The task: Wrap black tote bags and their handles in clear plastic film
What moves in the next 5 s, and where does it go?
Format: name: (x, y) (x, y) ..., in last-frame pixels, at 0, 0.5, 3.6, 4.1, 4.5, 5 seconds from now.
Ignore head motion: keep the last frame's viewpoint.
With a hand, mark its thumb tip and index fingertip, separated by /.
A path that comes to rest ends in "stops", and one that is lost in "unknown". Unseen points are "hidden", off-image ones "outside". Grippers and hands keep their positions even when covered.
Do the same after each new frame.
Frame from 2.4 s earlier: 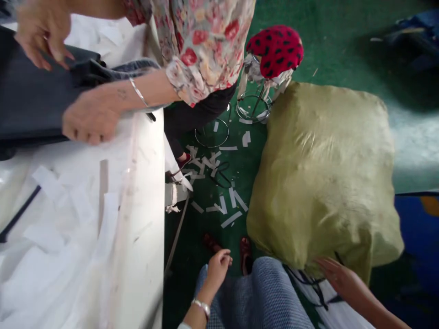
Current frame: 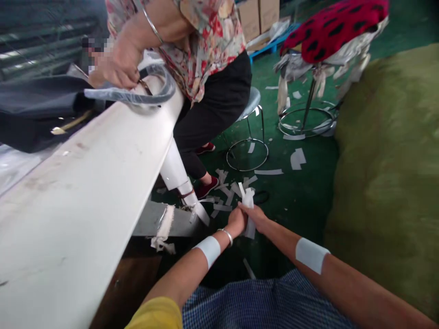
bunch of white paper strips: (248, 207) (277, 190) (262, 196) (261, 191) (262, 195) (264, 201)
right hand: (240, 203)/(241, 207) (276, 195)/(277, 195) (257, 192)/(261, 195) (254, 185)/(255, 189) unknown

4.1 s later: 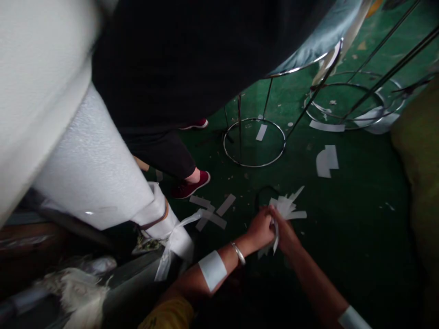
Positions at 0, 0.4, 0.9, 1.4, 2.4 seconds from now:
bunch of white paper strips: (283, 218) (285, 227) (288, 240) (296, 244) (283, 179)
left hand: (271, 220)/(276, 212) (228, 205)/(228, 203) (208, 201)/(204, 199) (213, 214)/(214, 207) (292, 183)/(287, 180)

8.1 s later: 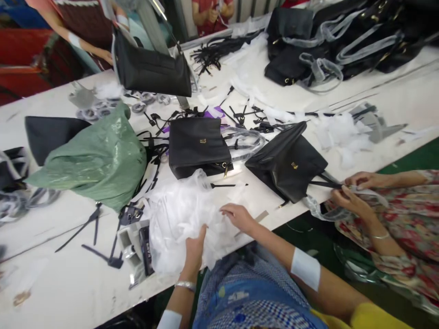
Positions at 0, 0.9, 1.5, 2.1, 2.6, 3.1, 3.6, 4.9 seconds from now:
bunch of white paper strips: (209, 241) (224, 242) (295, 186) (264, 199) (216, 207) hidden hidden hidden
left hand: (206, 224)/(202, 223) (218, 215)/(222, 213) (302, 191)/(297, 189) (238, 214)/(234, 206) (213, 225)/(210, 220) (207, 218)/(204, 217) (208, 213)/(203, 213) (206, 215)/(202, 214)
right hand: (227, 211)/(218, 211) (254, 196)/(249, 196) unknown

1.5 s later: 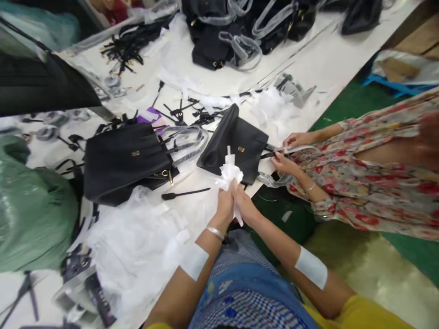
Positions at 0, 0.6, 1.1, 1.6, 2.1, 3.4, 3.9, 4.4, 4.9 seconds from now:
bunch of white paper strips: (230, 175) (207, 197) (165, 223) hidden hidden hidden hidden hidden hidden
clear plastic bag of white strips: (134, 251) (134, 251) (128, 246) (123, 247) (132, 241) (117, 256) (120, 252) (121, 250) (117, 247)
left hand: (235, 179)/(234, 177) (185, 222)/(181, 215) (158, 246)/(157, 241) (149, 242)/(147, 242) (159, 232)/(156, 233) (153, 237)/(152, 235) (158, 231)/(154, 230) (160, 231)/(154, 230) (151, 236)/(149, 235)

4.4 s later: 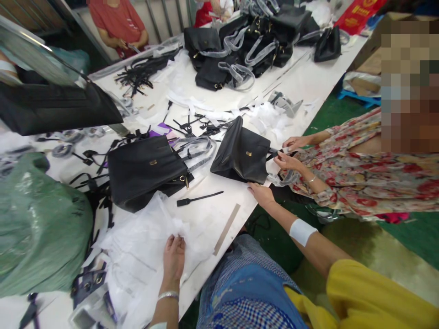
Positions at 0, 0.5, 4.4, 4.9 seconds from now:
clear plastic bag of white strips: (145, 256) (142, 253) (305, 62) hidden
left hand: (179, 236)/(174, 236) (173, 240)/(171, 240) (240, 133)/(239, 135) (213, 235)/(215, 226)
right hand: (247, 190)/(248, 184) (219, 203)/(217, 202) (284, 68)/(279, 75) (233, 176)/(231, 179)

